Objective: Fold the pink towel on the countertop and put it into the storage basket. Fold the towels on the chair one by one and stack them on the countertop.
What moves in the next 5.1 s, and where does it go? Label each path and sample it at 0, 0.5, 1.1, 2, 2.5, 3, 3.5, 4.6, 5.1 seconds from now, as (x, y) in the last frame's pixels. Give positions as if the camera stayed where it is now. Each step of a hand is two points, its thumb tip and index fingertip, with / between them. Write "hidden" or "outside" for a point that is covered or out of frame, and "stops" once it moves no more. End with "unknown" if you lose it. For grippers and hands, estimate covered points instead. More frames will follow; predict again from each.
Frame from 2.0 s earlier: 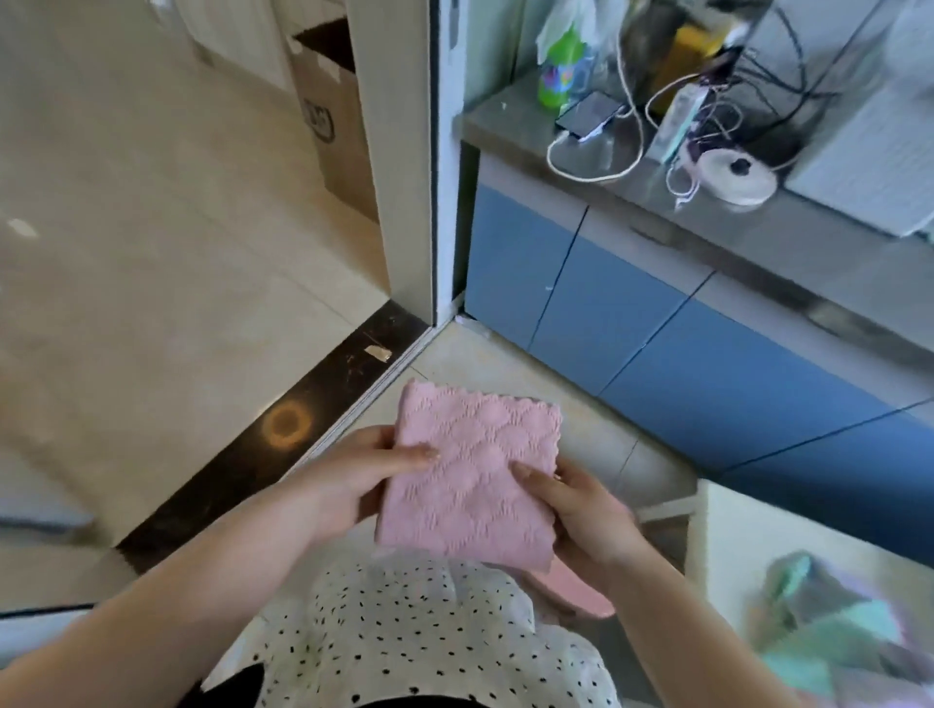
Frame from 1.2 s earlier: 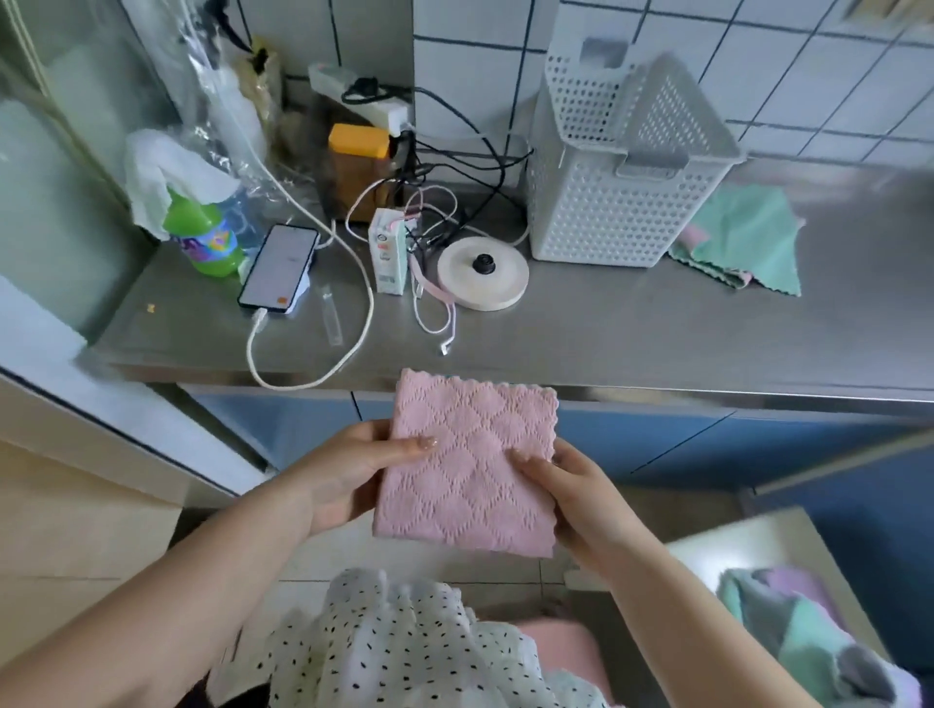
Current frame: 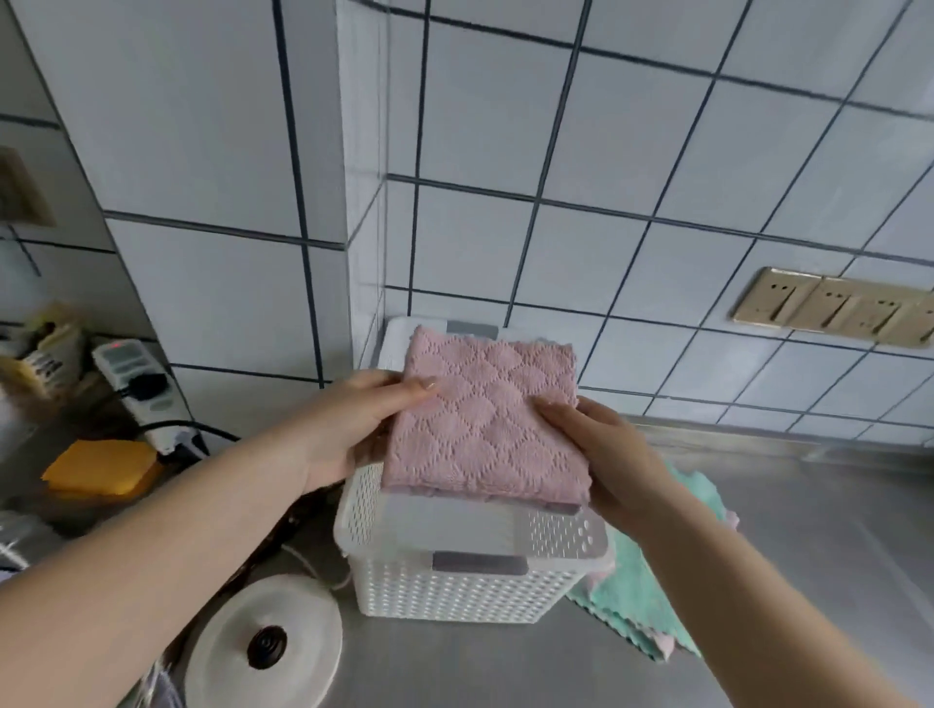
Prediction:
folded pink towel: (486, 418) (460, 395) (453, 440) (439, 443) (440, 438) (434, 444) (434, 444) hidden hidden
left hand: (439, 388)/(445, 393) (428, 388)/(426, 391) (415, 437)/(395, 402) (434, 456)/(418, 419) (431, 431)/(415, 408) (467, 391)/(459, 369) (531, 426)/(533, 391) unknown
right hand: (529, 400)/(519, 407) (491, 399)/(485, 393) (484, 442)/(481, 447) (444, 438)/(443, 418) (439, 442)/(457, 419) (487, 389)/(496, 373) (591, 434)/(615, 404) unknown

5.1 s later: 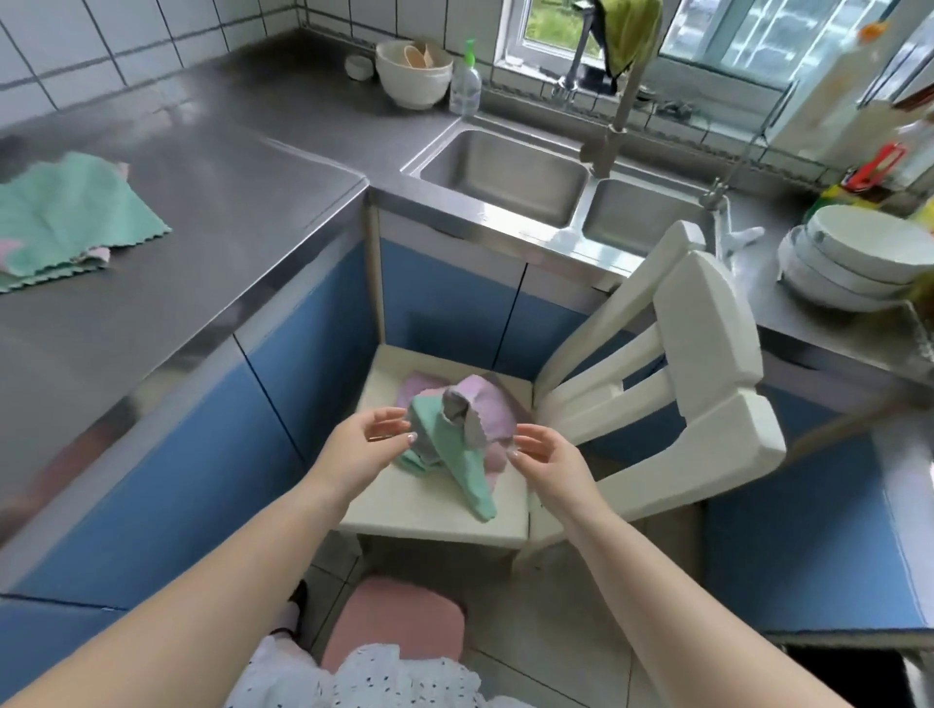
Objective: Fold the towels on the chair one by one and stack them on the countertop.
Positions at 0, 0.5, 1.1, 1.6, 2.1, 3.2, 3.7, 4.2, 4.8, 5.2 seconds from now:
gray and purple towel: (477, 407) (477, 407) (466, 397) (465, 385) (456, 352) (395, 511) (398, 491) stops
left hand: (415, 433)/(408, 411) (424, 370)/(425, 356) (455, 422)/(441, 389) (445, 389)/(445, 388) (389, 305)/(395, 303) (351, 504)/(351, 513) (355, 450)/(349, 437) (359, 446)/(353, 428) (395, 476)/(401, 457) (378, 482)/(373, 467)
right hand: (505, 449)/(511, 427) (475, 399)/(489, 385) (452, 431)/(463, 396) (483, 400)/(473, 400) (499, 321)/(502, 320) (444, 523)/(446, 524) (451, 470)/(455, 471) (460, 465)/(462, 467) (406, 481)/(408, 466) (433, 490)/(442, 474)

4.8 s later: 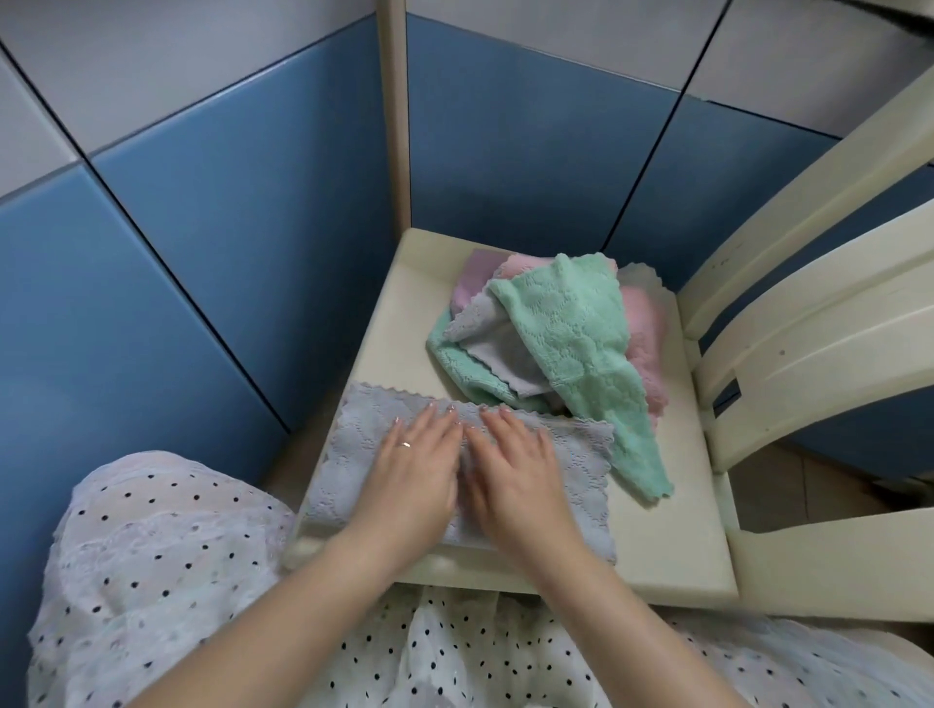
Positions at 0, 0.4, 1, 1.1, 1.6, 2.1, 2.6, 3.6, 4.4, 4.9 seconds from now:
gray and purple towel: (464, 470) (464, 477) (436, 517) (433, 519) (432, 527) (413, 465) (414, 464) (411, 467) (262, 312) hidden
left hand: (449, 457)/(457, 418) (413, 469)/(401, 437) (353, 522)/(383, 504) (348, 539)/(378, 502) (381, 561)/(416, 530) (364, 476)/(318, 401) (369, 471)/(357, 426) (348, 471)/(326, 426) (156, 310)/(104, 249) unknown
right hand: (472, 468)/(472, 436) (526, 485)/(535, 453) (500, 532)/(466, 495) (503, 535)/(462, 501) (508, 567)/(486, 549) (475, 440)/(476, 458) (470, 432)/(477, 421) (463, 464)/(478, 421) (354, 279)/(299, 256) unknown

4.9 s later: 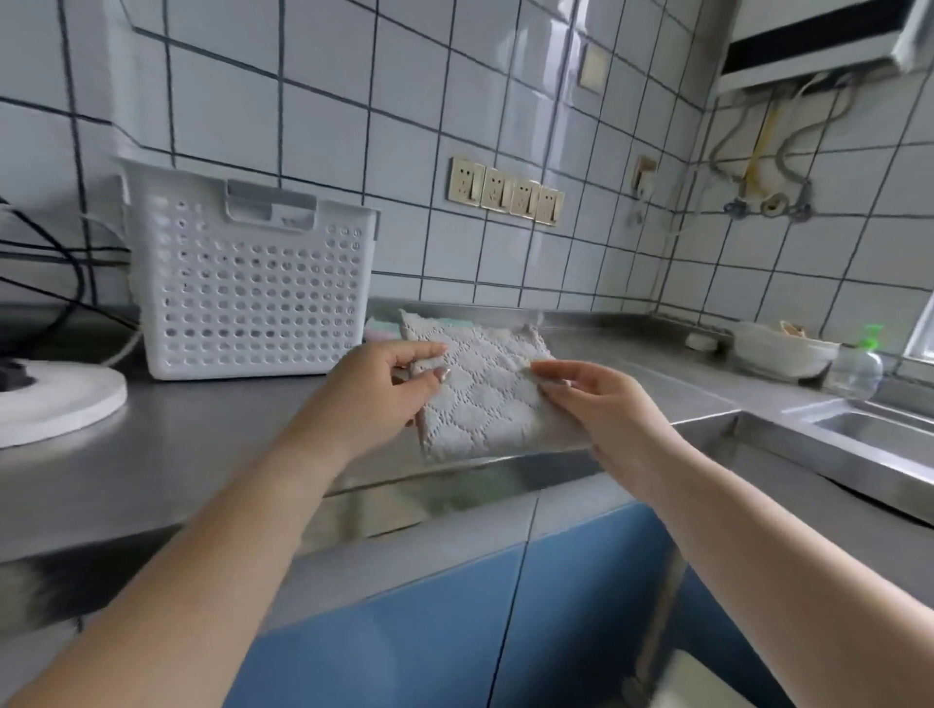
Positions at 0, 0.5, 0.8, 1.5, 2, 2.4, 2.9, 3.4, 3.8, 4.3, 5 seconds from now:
gray and purple towel: (485, 388) (380, 422) (381, 424) hidden hidden hidden hidden hidden hidden hidden hidden
left hand: (446, 368)/(456, 342) (357, 413)/(337, 389) (353, 412)/(335, 395) outside outside outside (841, 570)/(822, 550) outside outside outside outside
right hand: (538, 387)/(528, 374) (417, 405)/(416, 399) (425, 404)/(425, 400) outside outside outside outside outside outside outside outside

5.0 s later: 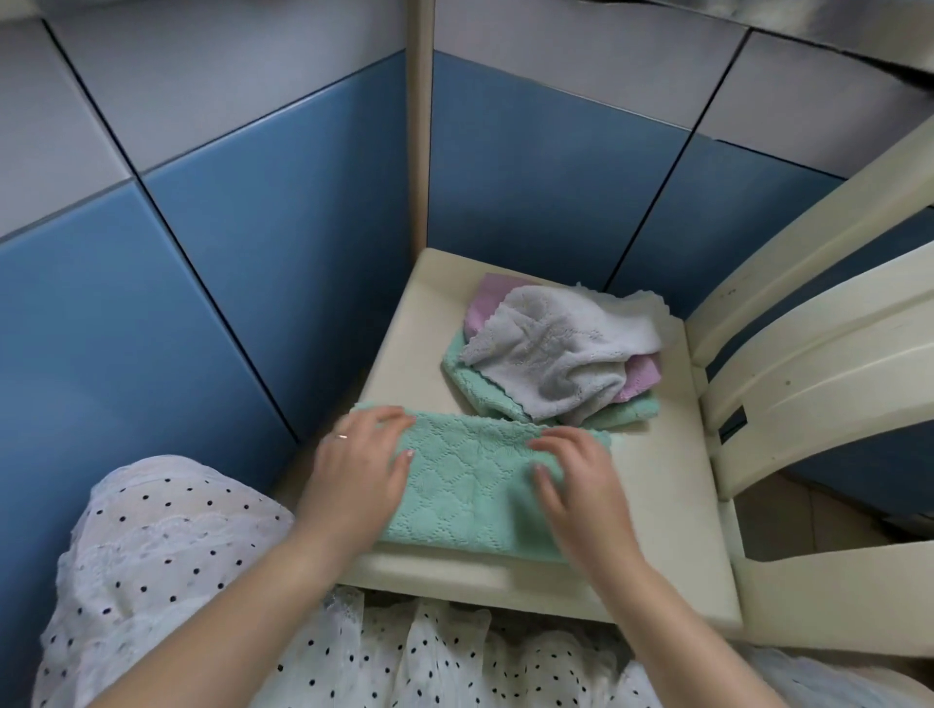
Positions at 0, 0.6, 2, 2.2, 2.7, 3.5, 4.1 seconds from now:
green and pink towel: (467, 482) (470, 483) (425, 542) (408, 478) (411, 453) (407, 461) (403, 462)
left hand: (405, 445)/(406, 418) (443, 484)/(428, 424) (382, 567)/(412, 529) (373, 516)/(381, 479) (370, 470)/(372, 418) (392, 464)/(388, 411) (357, 466)/(359, 424)
right hand: (539, 461)/(533, 446) (535, 500)/(542, 476) (495, 584)/(469, 558) (486, 506)/(468, 509) (468, 426)/(474, 445) (423, 460)/(426, 413) (442, 455)/(435, 419)

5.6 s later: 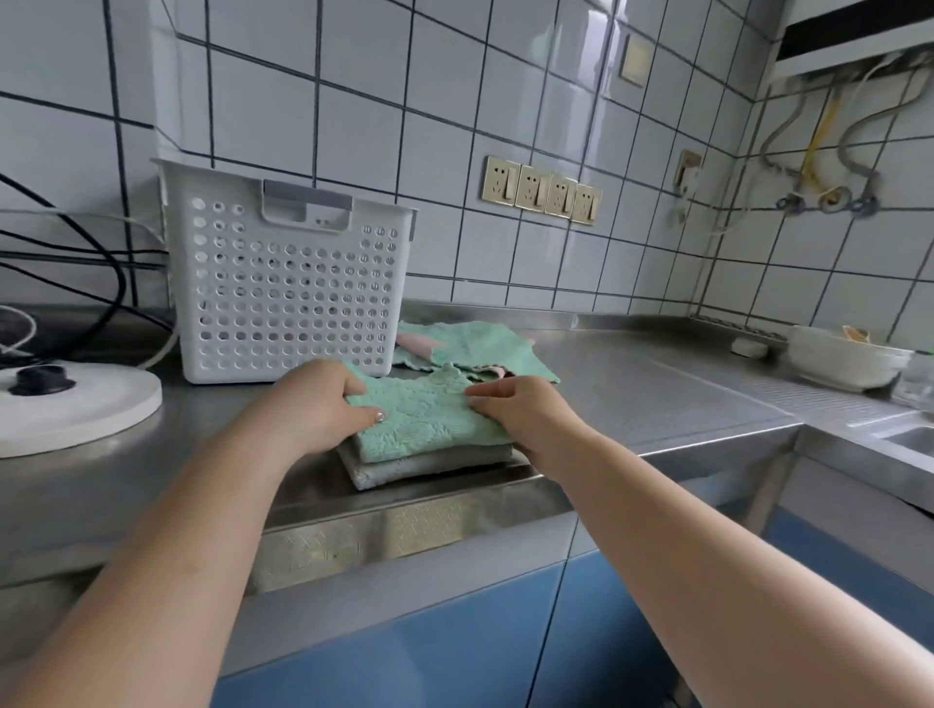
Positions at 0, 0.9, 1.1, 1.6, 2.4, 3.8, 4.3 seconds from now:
green and pink towel: (426, 413) (417, 420) (393, 419) hidden hidden hidden hidden
left hand: (386, 415)/(375, 396) (437, 418)/(409, 388) (531, 413)/(531, 405) outside outside (851, 550)/(894, 564) outside
right hand: (465, 400)/(460, 394) (443, 403)/(447, 384) (534, 410)/(525, 393) outside outside outside outside

